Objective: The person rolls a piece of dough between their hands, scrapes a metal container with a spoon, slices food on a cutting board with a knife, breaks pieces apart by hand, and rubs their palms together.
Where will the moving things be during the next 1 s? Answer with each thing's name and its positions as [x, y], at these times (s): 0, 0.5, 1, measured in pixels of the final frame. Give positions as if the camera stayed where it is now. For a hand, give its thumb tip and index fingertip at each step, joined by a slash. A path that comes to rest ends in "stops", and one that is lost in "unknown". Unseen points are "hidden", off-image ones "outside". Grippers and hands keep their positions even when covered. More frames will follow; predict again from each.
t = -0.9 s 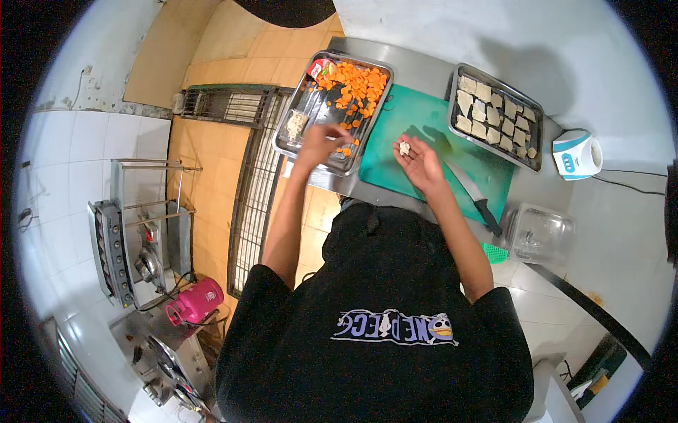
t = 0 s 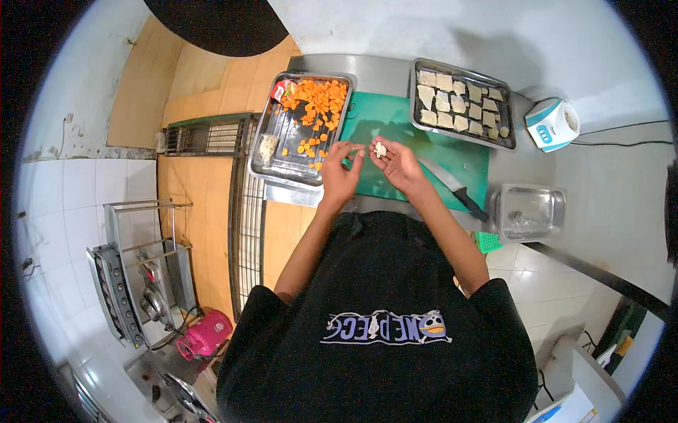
small white piece of dough: [380, 150] [385, 145] [359, 144]
left hand: [363, 153]/[363, 147] [355, 137]/[360, 131] [351, 117]/[362, 104]
right hand: [382, 142]/[375, 138] [393, 134]/[380, 131] [375, 145]/[363, 114]

